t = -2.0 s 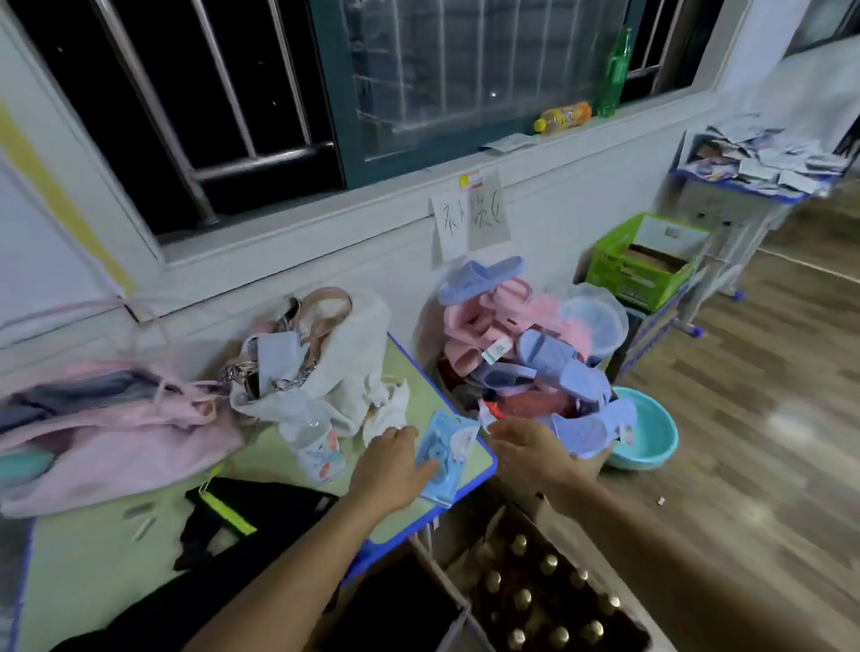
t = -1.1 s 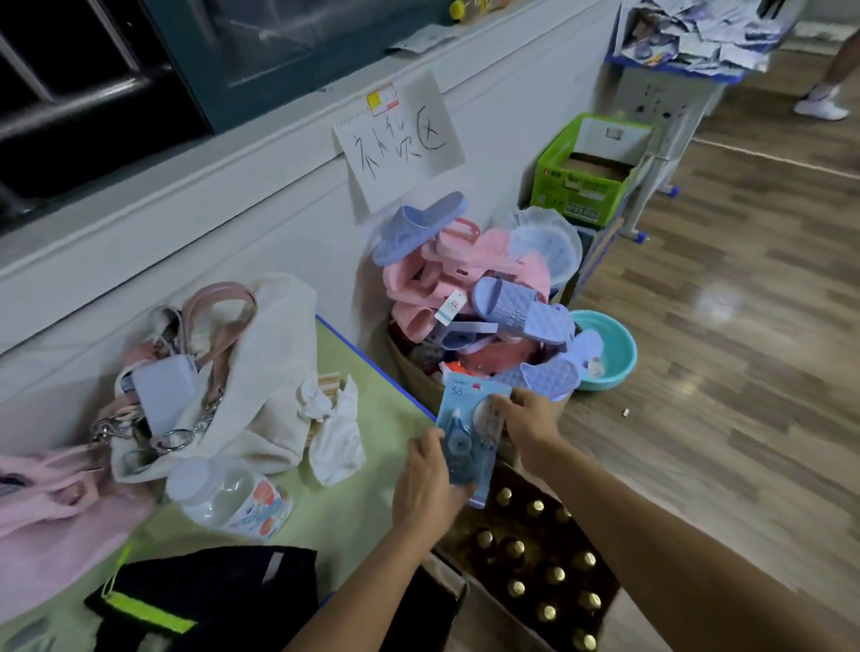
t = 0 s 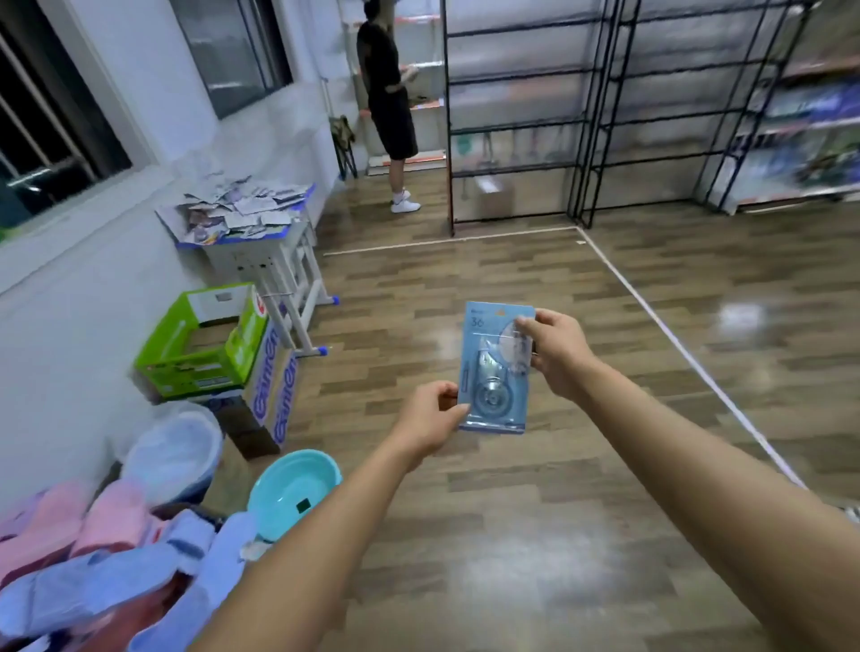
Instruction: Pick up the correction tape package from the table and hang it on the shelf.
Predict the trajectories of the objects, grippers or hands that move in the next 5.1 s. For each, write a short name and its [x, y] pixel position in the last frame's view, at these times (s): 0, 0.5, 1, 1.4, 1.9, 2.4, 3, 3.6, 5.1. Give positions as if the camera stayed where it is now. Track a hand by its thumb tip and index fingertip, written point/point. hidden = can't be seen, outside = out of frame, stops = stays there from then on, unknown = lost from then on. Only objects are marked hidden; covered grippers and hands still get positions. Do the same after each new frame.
blue correction tape package: [494, 367] [520, 217] [543, 146] [523, 121] [515, 99] [504, 78] [483, 56] [472, 49] hidden
left hand: [464, 409]/[468, 403] [497, 243]/[499, 238] [527, 168]/[529, 162] [512, 139]/[512, 137] [506, 113]/[506, 111] [497, 90]/[498, 85] [480, 50]/[479, 54] [468, 41]/[469, 44] [423, 85]/[421, 88]
right hand: [514, 322]/[506, 323] [537, 185]/[530, 184] [554, 122]/[551, 122] [532, 103]/[529, 102] [522, 83]/[520, 85] [509, 65]/[509, 65] [486, 42]/[486, 42] [474, 35]/[473, 33] [425, 85]/[423, 88]

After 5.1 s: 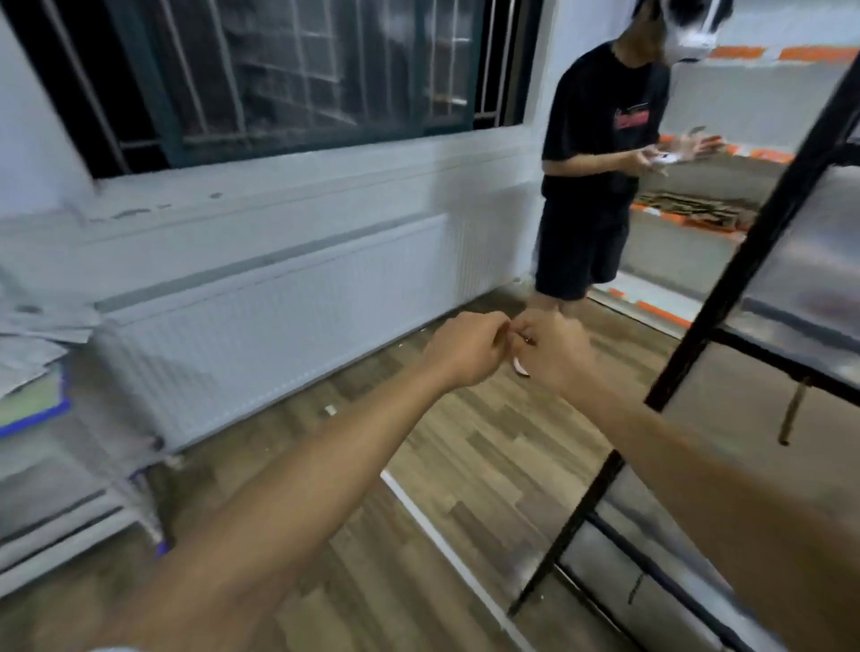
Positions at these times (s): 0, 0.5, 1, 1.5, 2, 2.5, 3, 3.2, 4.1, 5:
blue correction tape package: hidden hidden hidden outside outside outside outside [6, 275] [289, 536] outside
red, blue and white correction tape package: hidden hidden hidden outside outside outside outside outside [340, 448] [841, 449]
left hand: [502, 335]/[503, 332] [94, 410]/[100, 389] outside outside outside outside outside outside [319, 435]/[336, 419] [788, 426]/[786, 427]
right hand: [514, 337]/[504, 340] [129, 391]/[120, 399] outside outside outside outside outside [29, 307]/[30, 289] [347, 522]/[327, 529] outside

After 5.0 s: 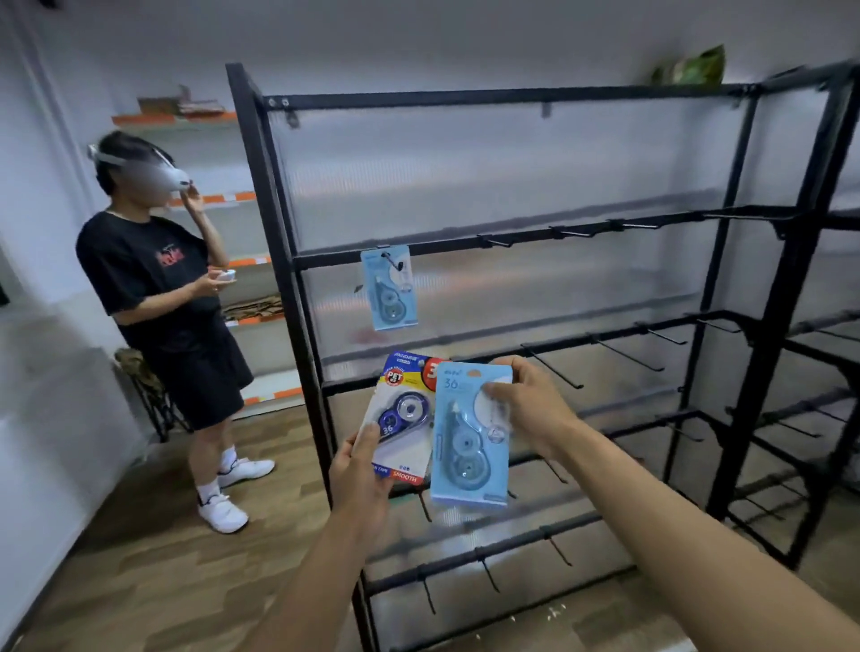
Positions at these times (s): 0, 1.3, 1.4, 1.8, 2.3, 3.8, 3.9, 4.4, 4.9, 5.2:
blue correction tape package: [472, 433] [398, 303] [394, 298] [388, 291] [377, 299] stops
red, blue and white correction tape package: [406, 417] [356, 382] [360, 380] [378, 355] [470, 332] [528, 284] [524, 285] [497, 271] [501, 275] hidden
left hand: [381, 426]/[381, 426] [354, 412]/[347, 394] [357, 405]/[350, 389] [372, 375]/[366, 362] [460, 345]/[459, 338] [494, 324]/[490, 322] [494, 326]/[490, 322] [476, 336]/[465, 328] [365, 423]/[359, 413] outside
right hand: [483, 387]/[483, 376] [401, 261]/[405, 268] [397, 258]/[401, 267] [407, 266]/[418, 273] [473, 293]/[470, 300] [521, 242]/[522, 250] [518, 246]/[516, 255] [505, 257]/[518, 261] [378, 421]/[368, 425] outside

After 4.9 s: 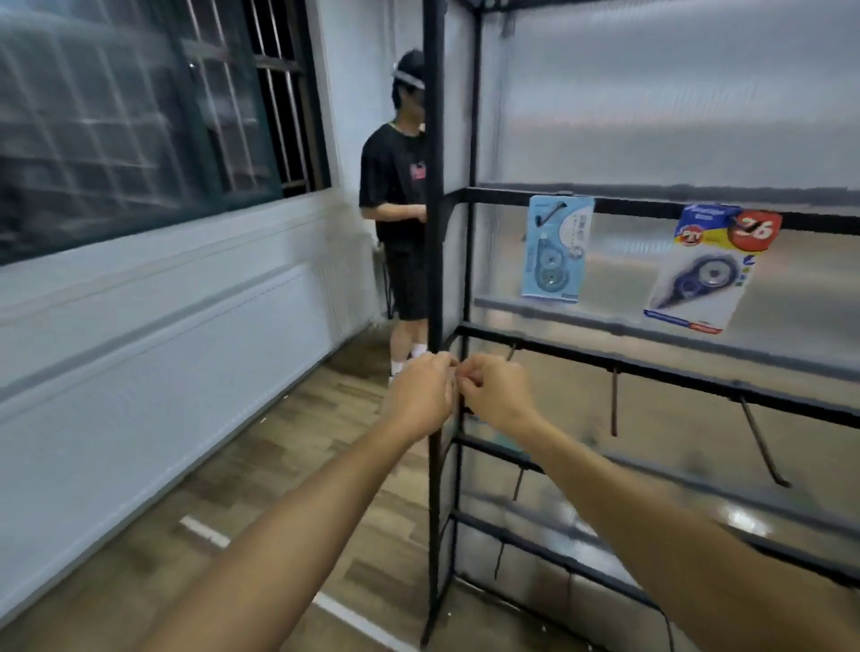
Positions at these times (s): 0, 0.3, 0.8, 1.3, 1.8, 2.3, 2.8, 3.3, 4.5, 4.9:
white correction tape package: hidden hidden hidden hidden outside outside outside outside [121, 455] [304, 463]
purple correction tape package: hidden hidden hidden hidden outside outside outside outside [172, 474] [358, 519]
left hand: [450, 374]/[455, 363] [166, 456]/[188, 448] outside outside outside outside outside outside [12, 479]/[9, 480] [231, 482]/[220, 489]
right hand: [463, 378]/[455, 378] [194, 456]/[185, 471] outside outside outside outside outside outside [89, 479]/[68, 497] [293, 545]/[295, 555]

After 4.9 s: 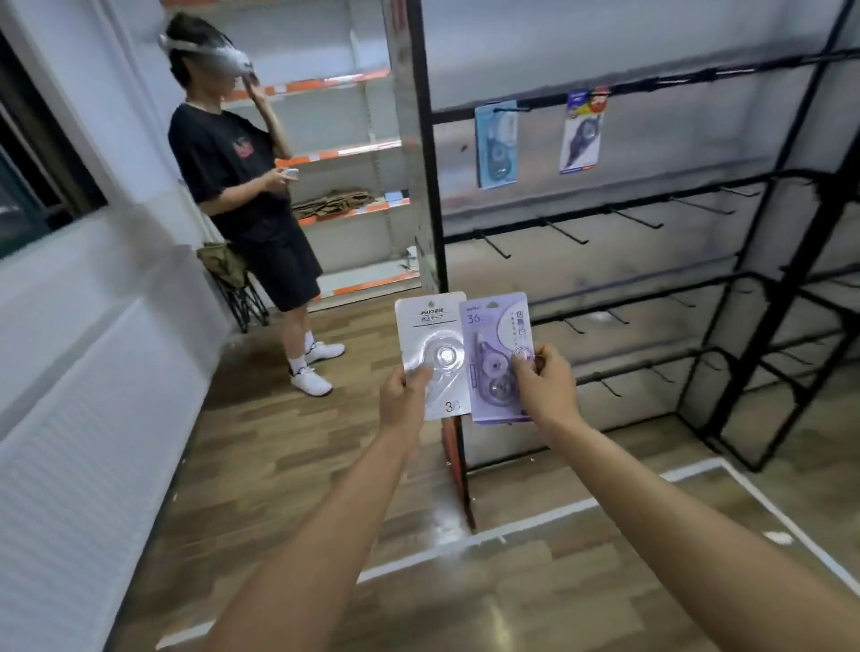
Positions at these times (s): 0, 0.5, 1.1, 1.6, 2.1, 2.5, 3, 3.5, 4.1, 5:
white correction tape package: [433, 355] [562, 237] [619, 172] [687, 126] [683, 121] [674, 127] [636, 127] stops
purple correction tape package: [500, 358] [620, 244] [666, 180] [719, 145] [722, 136] [722, 124] [726, 126] [722, 130] [679, 127] hidden
left hand: [428, 367]/[429, 371] [562, 247]/[562, 242] [622, 180]/[624, 177] [689, 127]/[694, 124] [686, 119]/[687, 124] [679, 123]/[677, 129] [640, 123]/[633, 133] [642, 146]/[632, 170] [671, 167]/[644, 167] [567, 273]/[557, 282]
right hand: [518, 353]/[518, 362] [643, 236]/[642, 237] [692, 169]/[691, 167] [744, 132]/[745, 130] [748, 122]/[751, 120] [749, 110]/[753, 107] [764, 102]/[765, 103] [765, 102]/[763, 105] [717, 111]/[717, 116] [587, 268]/[570, 266]

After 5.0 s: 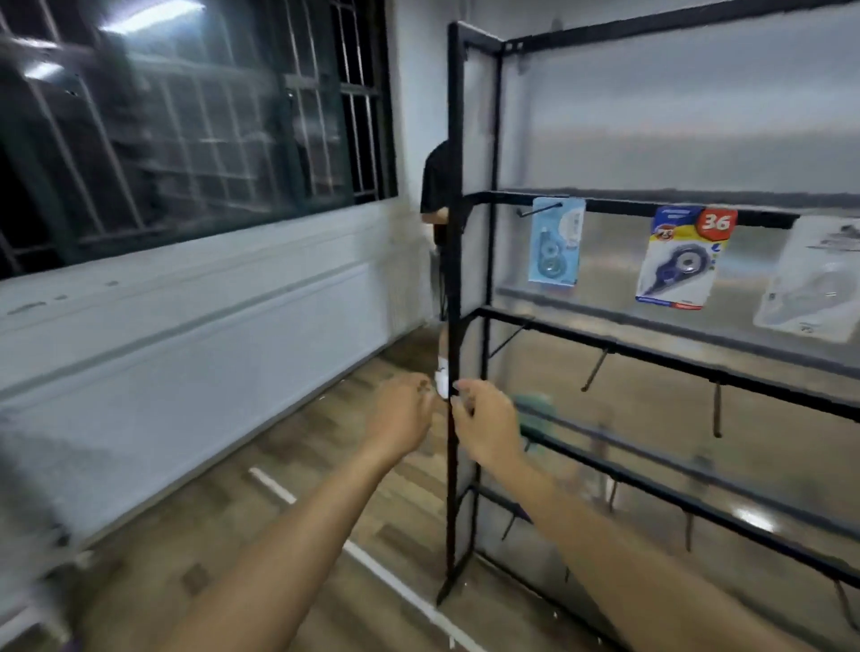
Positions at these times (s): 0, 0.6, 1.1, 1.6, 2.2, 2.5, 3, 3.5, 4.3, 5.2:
purple correction tape package: hidden hidden hidden hidden outside outside outside outside [85, 428] [464, 464]
purple correction tape package: hidden hidden hidden hidden outside outside outside outside [115, 468] [533, 540]
left hand: [428, 389]/[428, 394] outside outside outside outside outside outside outside [46, 427]/[47, 419] [437, 441]/[442, 442]
right hand: [458, 399]/[454, 388] [37, 485]/[45, 469] outside outside outside outside outside outside [64, 477]/[64, 473] [495, 567]/[490, 558]

